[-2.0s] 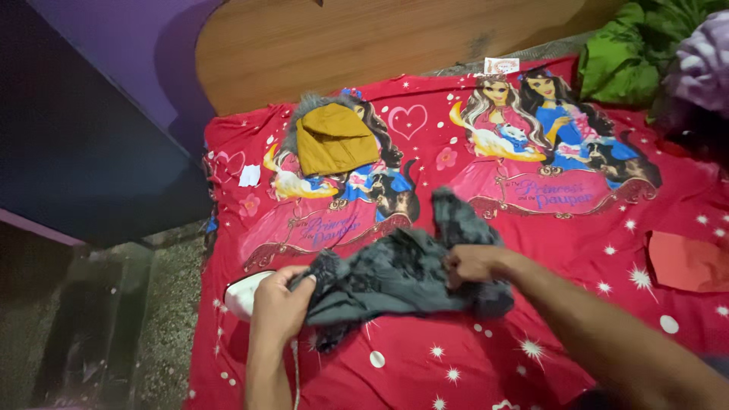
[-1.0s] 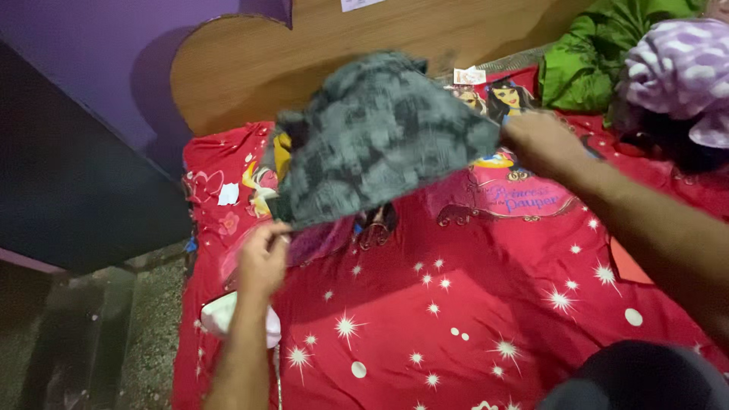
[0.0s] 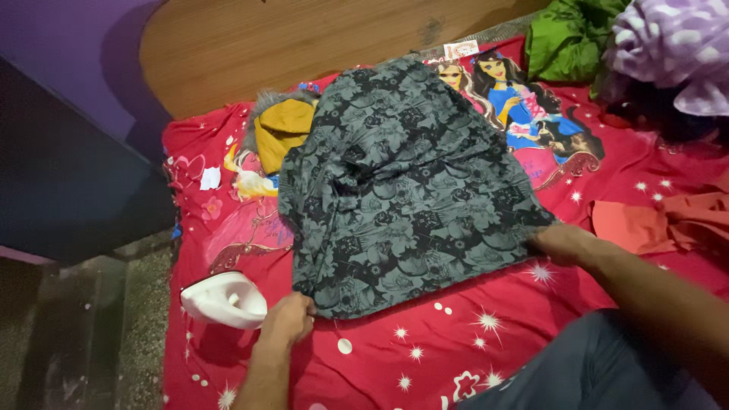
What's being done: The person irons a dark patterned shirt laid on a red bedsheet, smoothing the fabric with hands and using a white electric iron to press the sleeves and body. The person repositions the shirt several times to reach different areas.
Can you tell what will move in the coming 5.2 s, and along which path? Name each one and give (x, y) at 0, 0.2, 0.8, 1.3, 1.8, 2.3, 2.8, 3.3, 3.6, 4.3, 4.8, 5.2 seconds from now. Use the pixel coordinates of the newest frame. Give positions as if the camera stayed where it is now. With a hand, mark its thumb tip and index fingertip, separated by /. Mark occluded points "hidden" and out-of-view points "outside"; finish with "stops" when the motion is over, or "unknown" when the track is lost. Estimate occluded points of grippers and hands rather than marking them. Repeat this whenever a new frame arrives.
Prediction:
left hand: (305, 319)/(309, 312) (304, 326)/(309, 319) (324, 320)/(312, 319) (315, 270)/(272, 253) (302, 254)/(291, 255) (281, 252)/(272, 249) (271, 278)/(264, 275) (297, 267)/(292, 267) (330, 258)/(329, 251) (328, 253)/(294, 250) (323, 270)/(292, 274) (349, 291)/(302, 278)
right hand: (546, 251)/(539, 248) (552, 253)/(543, 251) (549, 249)/(547, 232) (505, 228)/(514, 209) (323, 261)/(326, 255) (305, 278)/(301, 255) (278, 289)/(275, 264) (287, 305)/(283, 281) (322, 288)/(318, 265) (393, 218)/(409, 188) (439, 222)/(461, 192) (472, 240)/(497, 212)

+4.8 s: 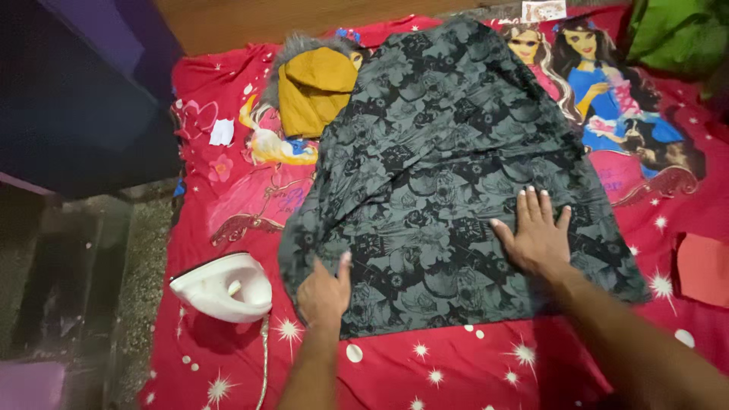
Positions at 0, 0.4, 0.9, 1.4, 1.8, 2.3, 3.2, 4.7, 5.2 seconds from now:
white electric iron: (224, 288) (224, 288) (224, 288) (224, 288) (224, 288) (224, 288) (224, 288) (338, 270) (409, 305)
left hand: (351, 257)/(315, 253) (379, 285)/(326, 263) (428, 309)/(371, 270) (434, 317)/(366, 275) (435, 318)/(366, 273) (437, 316)/(366, 273) (365, 352)/(337, 320) (210, 248)/(213, 252) (300, 281)/(278, 281)
right hand: (491, 221)/(523, 189) (526, 247)/(562, 218) (600, 260)/(636, 251) (624, 252)/(639, 256) (570, 215)/(589, 192) (568, 196)/(600, 171) (448, 331)/(461, 275) (314, 267)/(336, 262) (379, 294)/(399, 283)

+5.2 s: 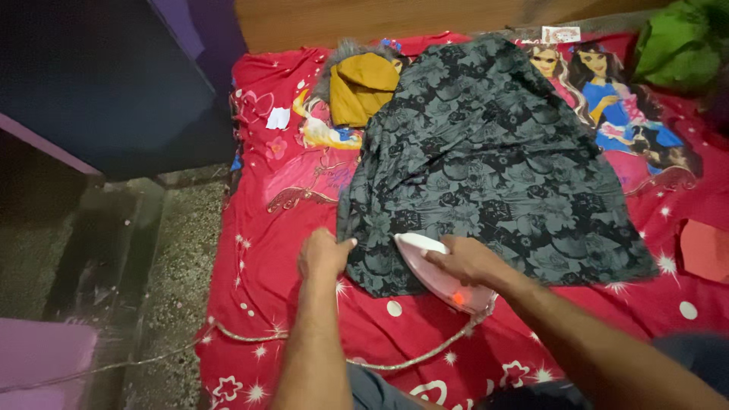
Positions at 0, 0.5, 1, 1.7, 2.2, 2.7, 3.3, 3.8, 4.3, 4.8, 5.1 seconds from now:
white electric iron: (444, 273) (403, 282) (391, 274) (421, 266) (418, 259) (406, 243) (384, 262) (399, 278) (406, 279) (390, 267) (408, 278)
left hand: (353, 242)/(332, 243) (339, 263)/(329, 260) (332, 251)/(326, 251) (369, 242)/(350, 211) (377, 230)/(358, 199) (350, 201)/(340, 204) (351, 198)/(340, 204) (300, 177)/(289, 182) (355, 258)/(337, 258) (344, 263)/(337, 263) (336, 260)/(331, 256)
right hand: (424, 255)/(438, 251) (384, 271)/(400, 261) (370, 262)/(386, 253) (410, 246)/(432, 244) (407, 233)/(430, 237) (392, 219)/(411, 221) (363, 239)/(386, 244) (377, 265)/(396, 258) (394, 263)/(417, 259) (367, 256)/(385, 247) (390, 265)/(406, 255)

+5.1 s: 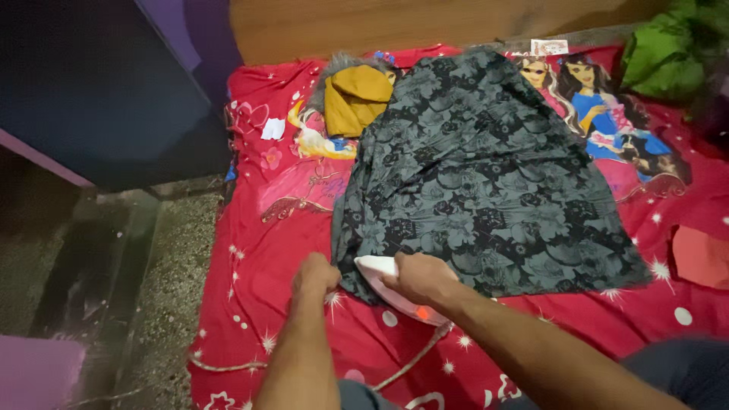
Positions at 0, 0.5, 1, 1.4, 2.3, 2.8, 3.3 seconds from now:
white electric iron: (403, 290) (440, 264) (436, 244) (425, 232) (399, 233) (390, 248) (382, 272)
left hand: (330, 273)/(325, 269) (356, 263)/(324, 237) (381, 220)/(334, 189) (361, 201)/(344, 194) (357, 218)/(338, 207) (337, 229)/(336, 226) (331, 250)/(325, 245)
right hand: (384, 278)/(401, 267) (424, 244)/(445, 241) (420, 224)/(436, 221) (409, 217)/(424, 214) (378, 218)/(402, 227) (370, 227)/(390, 236) (364, 256)/(386, 259)

